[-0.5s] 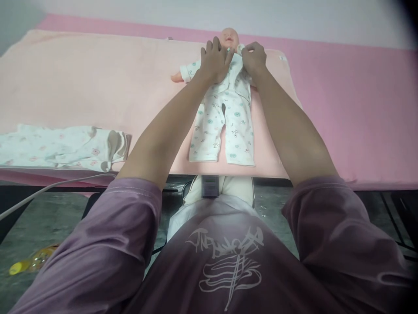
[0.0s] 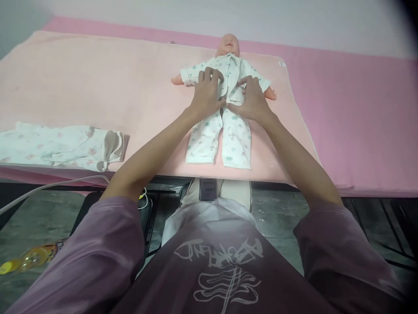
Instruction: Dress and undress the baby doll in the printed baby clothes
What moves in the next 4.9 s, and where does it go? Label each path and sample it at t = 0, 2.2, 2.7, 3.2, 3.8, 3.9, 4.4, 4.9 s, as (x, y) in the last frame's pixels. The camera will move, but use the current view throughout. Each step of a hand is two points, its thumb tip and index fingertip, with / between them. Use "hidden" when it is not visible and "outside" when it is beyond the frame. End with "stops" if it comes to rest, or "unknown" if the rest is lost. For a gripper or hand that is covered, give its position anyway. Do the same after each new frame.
green-printed baby pants: (221, 129) (221, 129) (221, 129) (221, 129) (221, 119) (221, 124) (220, 133) (219, 144)
left hand: (233, 102)/(230, 79) (218, 78)/(201, 85) unknown
right hand: (224, 107)/(236, 86) (256, 81)/(258, 69) (254, 62)/(258, 73) (256, 65)/(254, 67) (228, 86)/(242, 86) (228, 97)/(243, 96) (227, 132)/(236, 112) (230, 158)/(239, 141)

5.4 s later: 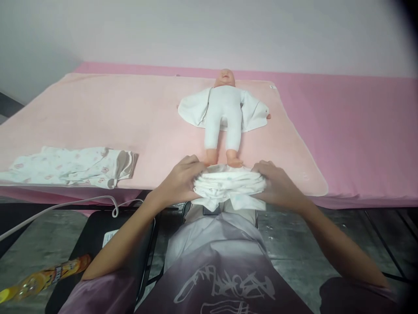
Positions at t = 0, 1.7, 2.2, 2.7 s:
green-printed baby pants: (229, 185) (270, 103) (263, 117) (258, 66)

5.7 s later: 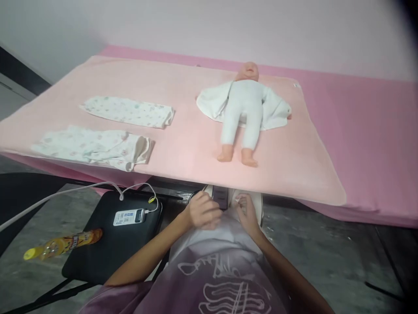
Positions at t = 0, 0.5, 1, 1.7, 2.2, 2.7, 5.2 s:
left hand: (222, 219)/(221, 218) (211, 194)/(212, 191) (210, 193)/(212, 190) (215, 181)/(211, 188) (215, 183)/(214, 186) (213, 183)/(211, 187) (219, 96)/(220, 90)
right hand: (236, 202)/(238, 200) (221, 204)/(229, 192) (225, 205)/(228, 193) (226, 202)/(227, 197) (219, 208)/(226, 197) (220, 202)/(225, 197) unknown

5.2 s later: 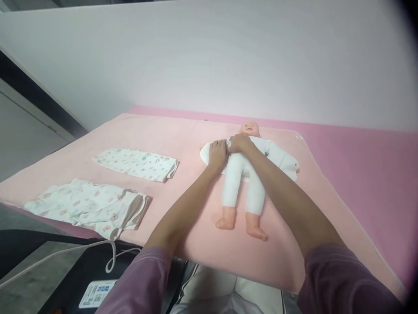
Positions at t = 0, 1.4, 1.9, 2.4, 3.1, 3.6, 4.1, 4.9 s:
baby doll with white body: hidden (249, 168) (246, 166) (245, 167) (344, 171) (417, 202) outside outside
green-printed baby shirt: (248, 158) (254, 162) (260, 165) (267, 169) (267, 169) (267, 169) (267, 169) (253, 162)
left hand: (226, 149)/(228, 143) (271, 157)/(272, 149) (265, 148)/(261, 139) (257, 141)/(258, 136) (294, 150)/(283, 145) (359, 170)/(348, 165) (277, 167)/(274, 165) (212, 150)/(209, 153)

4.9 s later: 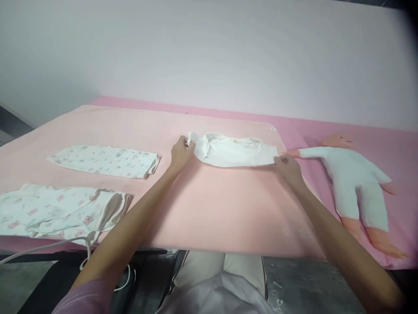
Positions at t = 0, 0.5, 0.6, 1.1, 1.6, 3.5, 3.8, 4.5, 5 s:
green-printed baby shirt: (233, 151) (232, 153) (231, 154) (234, 149) (235, 152) (237, 180) (237, 180) stops
left hand: (194, 143)/(192, 145) (204, 146)/(201, 141) (202, 145)/(197, 140) (200, 131)/(193, 128) (209, 165)/(205, 161) (218, 153)/(216, 146) (204, 154)/(196, 155) (223, 200)/(219, 192) (221, 194)/(222, 188)
right hand: (273, 157)/(275, 160) (259, 155)/(259, 149) (258, 153)/(261, 148) (268, 142)/(274, 138) (254, 168)/(260, 169) (261, 161)/(260, 155) (274, 161)/(279, 165) (258, 207)/(255, 200) (252, 211)/(251, 211)

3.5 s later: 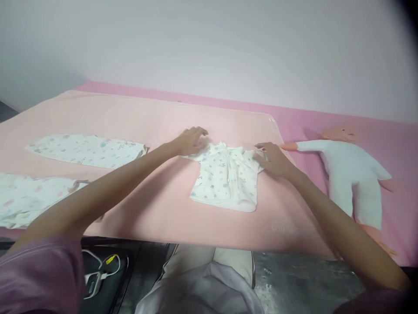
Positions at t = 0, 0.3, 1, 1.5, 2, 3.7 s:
left hand: (209, 145)/(208, 138) (193, 145)/(185, 146) (210, 195)/(207, 187) (207, 189)/(209, 183) (227, 167)/(233, 151) (228, 158)/(215, 155)
right hand: (254, 154)/(253, 148) (268, 155)/(273, 159) (246, 203)/(244, 195) (240, 207)/(239, 206) (257, 198)/(249, 177) (241, 162)/(251, 156)

